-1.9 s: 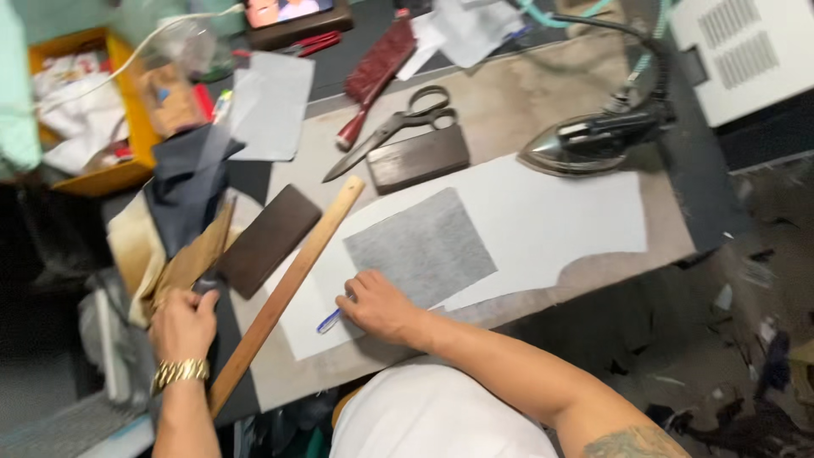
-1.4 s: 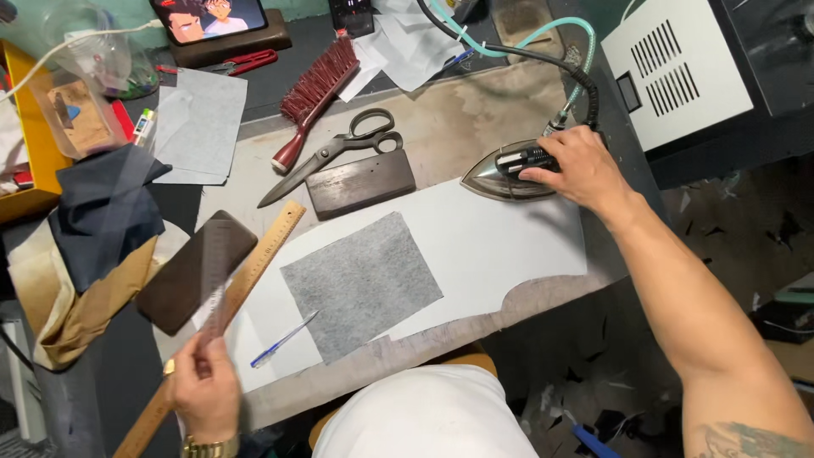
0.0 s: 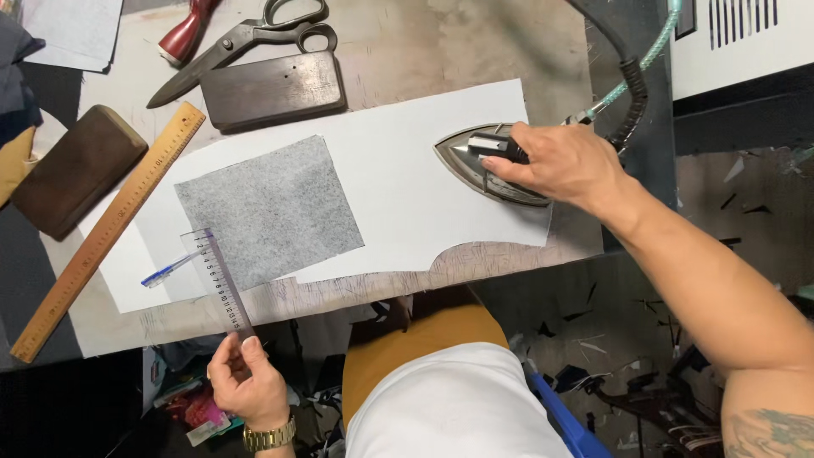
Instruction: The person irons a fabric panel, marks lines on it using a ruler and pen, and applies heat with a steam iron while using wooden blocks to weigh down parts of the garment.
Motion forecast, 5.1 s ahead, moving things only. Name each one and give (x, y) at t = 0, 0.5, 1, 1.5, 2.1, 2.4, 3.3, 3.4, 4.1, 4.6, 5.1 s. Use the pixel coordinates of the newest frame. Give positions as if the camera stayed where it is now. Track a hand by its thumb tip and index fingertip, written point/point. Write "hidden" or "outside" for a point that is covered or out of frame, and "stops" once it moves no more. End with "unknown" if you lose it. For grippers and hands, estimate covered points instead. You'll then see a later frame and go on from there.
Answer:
clear plastic ruler with purple edge: (232, 316) (239, 305) (182, 338) (121, 352) (216, 257) (203, 252) (207, 244) (208, 244) (205, 244) (206, 245) (215, 251)
blue pen: (175, 265) (175, 265) (175, 265) (163, 275) (270, 223) (275, 227) (274, 258) (274, 258) (273, 260) (274, 262) (257, 264)
steam iron: (506, 163) (516, 158) stops
left hand: (249, 337)/(232, 336) (253, 328)/(235, 327) (200, 363)/(188, 353) (146, 369)/(141, 363) (220, 280)/(214, 280) (224, 273)/(197, 224) (228, 269)/(199, 212) (228, 268)/(199, 212) (226, 269)/(196, 213) (225, 270)/(199, 212) (232, 284)/(204, 214)
right hand: (488, 163)/(539, 156) (508, 160)/(558, 152) (471, 172)/(483, 166) (194, 276)/(176, 270) (264, 250)/(274, 229) (265, 256)/(274, 236) (250, 303)/(272, 267) (250, 303)/(272, 267) (250, 303)/(272, 267) (252, 303)/(273, 268) (247, 286)/(255, 265)

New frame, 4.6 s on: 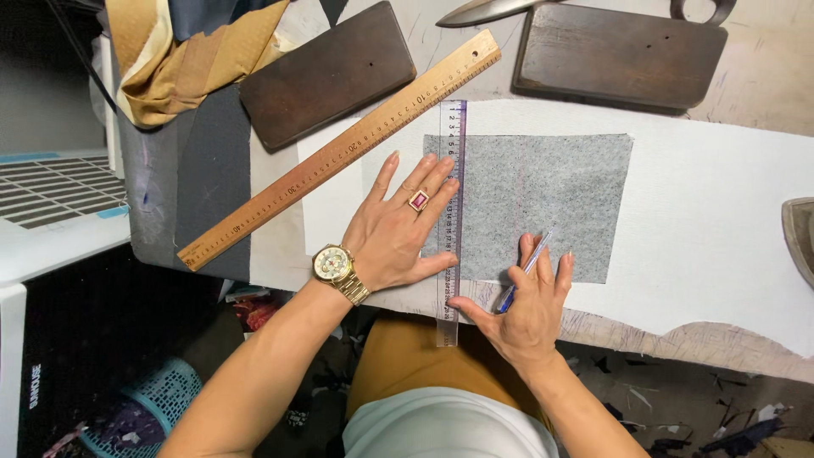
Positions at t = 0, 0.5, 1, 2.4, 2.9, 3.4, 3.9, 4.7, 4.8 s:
blue pen: (524, 272) (538, 283) (515, 208) (497, 356) (509, 262) (494, 267) stops
right hand: (457, 296)/(506, 272) (484, 289)/(512, 273) (506, 211)/(499, 203) (478, 337)/(481, 333) (493, 272)/(493, 244) (451, 295)/(479, 266) stops

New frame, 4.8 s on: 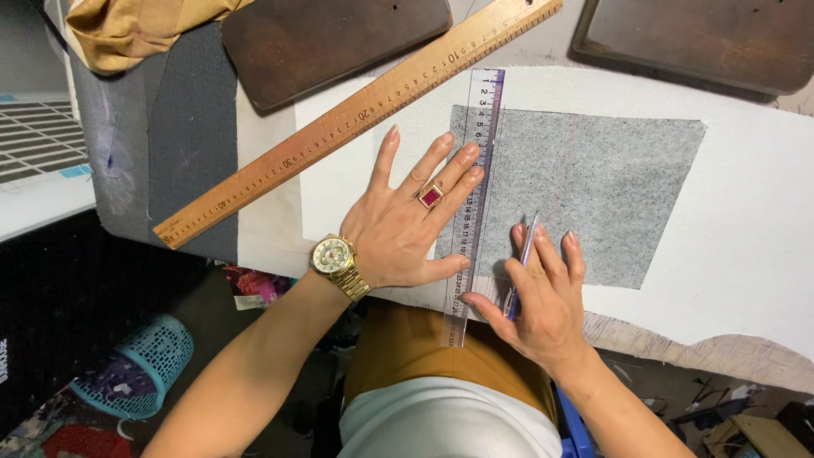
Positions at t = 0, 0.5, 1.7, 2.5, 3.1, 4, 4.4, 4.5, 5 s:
blue pen: (521, 265) (522, 266) (523, 267) (523, 267) (551, 212) (564, 100) (527, 347) (519, 310) (511, 294)
right hand: (463, 295)/(506, 267) (464, 296)/(506, 266) (466, 296)/(507, 267) (465, 297)/(508, 266) (533, 213)/(533, 200) (533, 107)/(523, 127) (508, 342)/(500, 333) (500, 315)/(501, 303) (473, 299)/(493, 285)

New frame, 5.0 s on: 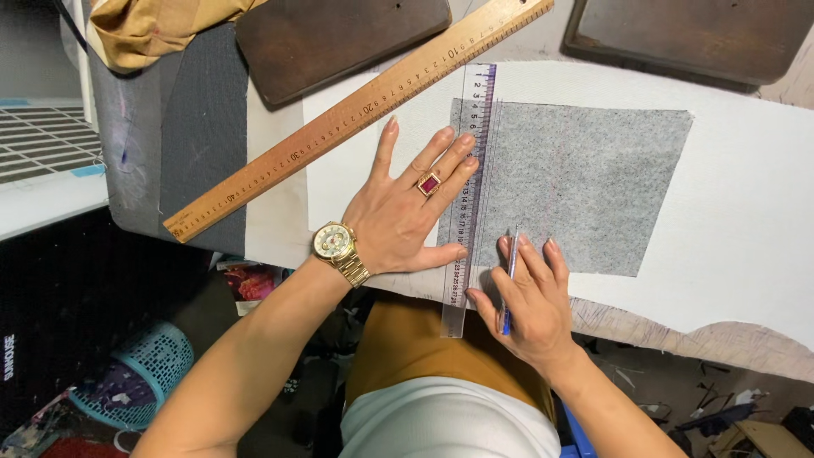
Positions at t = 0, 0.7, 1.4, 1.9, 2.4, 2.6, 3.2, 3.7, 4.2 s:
blue pen: (510, 281) (509, 281) (510, 280) (509, 281) (510, 280) (510, 280) (509, 280) (545, 259) (564, 143)
right hand: (473, 287)/(492, 273) (472, 287)/(493, 273) (472, 287)/(494, 274) (472, 287)/(494, 274) (472, 287)/(494, 275) (471, 287)/(494, 275) (471, 287)/(495, 276) (526, 257)/(522, 242) (542, 133)/(538, 129)

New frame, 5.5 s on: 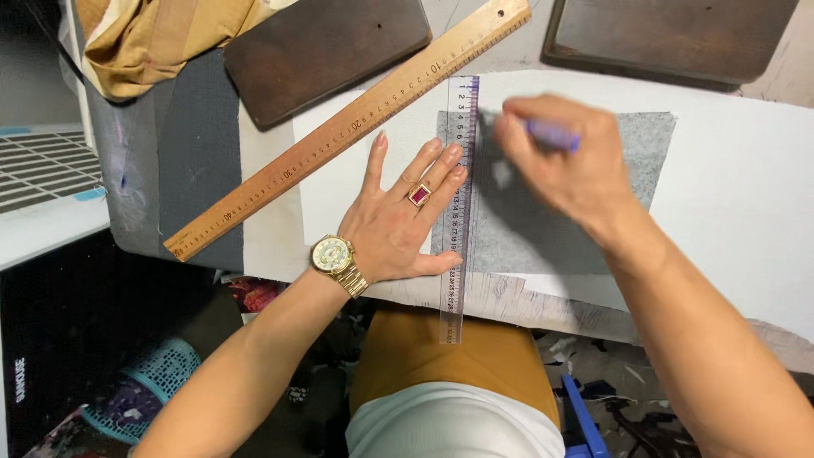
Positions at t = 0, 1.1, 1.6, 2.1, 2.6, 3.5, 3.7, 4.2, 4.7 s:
clear plastic ruler with purple edge: (457, 212) (386, 242) (388, 241) (389, 245) (370, 238) (383, 227) stops
blue pen: (532, 127) (542, 224) (492, 235) (563, 178) (649, 184) (649, 269) stops
gray rectangular fabric piece: (546, 193) (546, 193) (546, 193) (546, 193) (522, 196) (512, 171) stops
left hand: (461, 256)/(463, 168) (433, 241)/(438, 203) (433, 241)/(438, 203) (434, 240)/(438, 202) (402, 257)/(371, 199) (496, 281)/(494, 261) (615, 288)/(609, 268) (632, 289)/(610, 271) (625, 290)/(603, 270)
right hand: (498, 130)/(498, 150) (521, 206)/(519, 200) (476, 219)/(468, 209) (529, 166)/(536, 148) (582, 178)/(603, 162) outside outside outside outside

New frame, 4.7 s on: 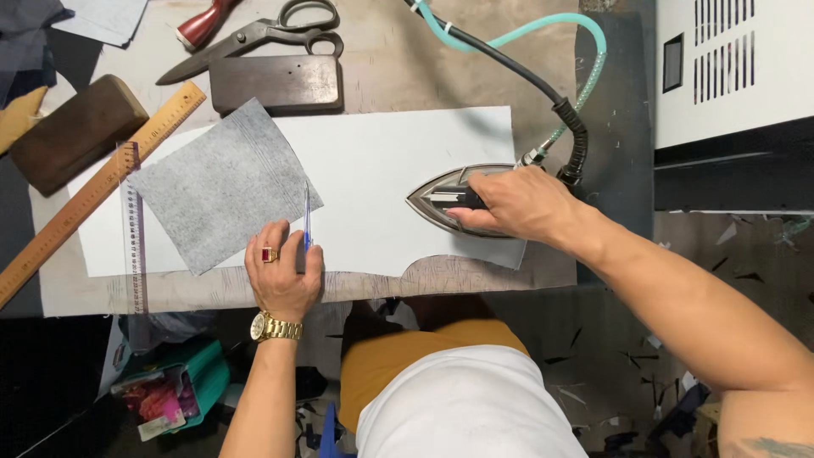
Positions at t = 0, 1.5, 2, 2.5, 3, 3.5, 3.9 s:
steam iron: (481, 200) (497, 247) (496, 246) (507, 242) (448, 234) (470, 263) (485, 279)
left hand: (319, 247)/(303, 238) (322, 245)/(306, 236) (314, 241)/(303, 245) (303, 243)/(296, 248) stops
right hand: (451, 216)/(487, 206) (475, 268)/(508, 253) (477, 272)/(499, 240) (478, 254)/(510, 241) (400, 269)/(439, 244) (431, 309)/(469, 278) (448, 327)/(485, 297)

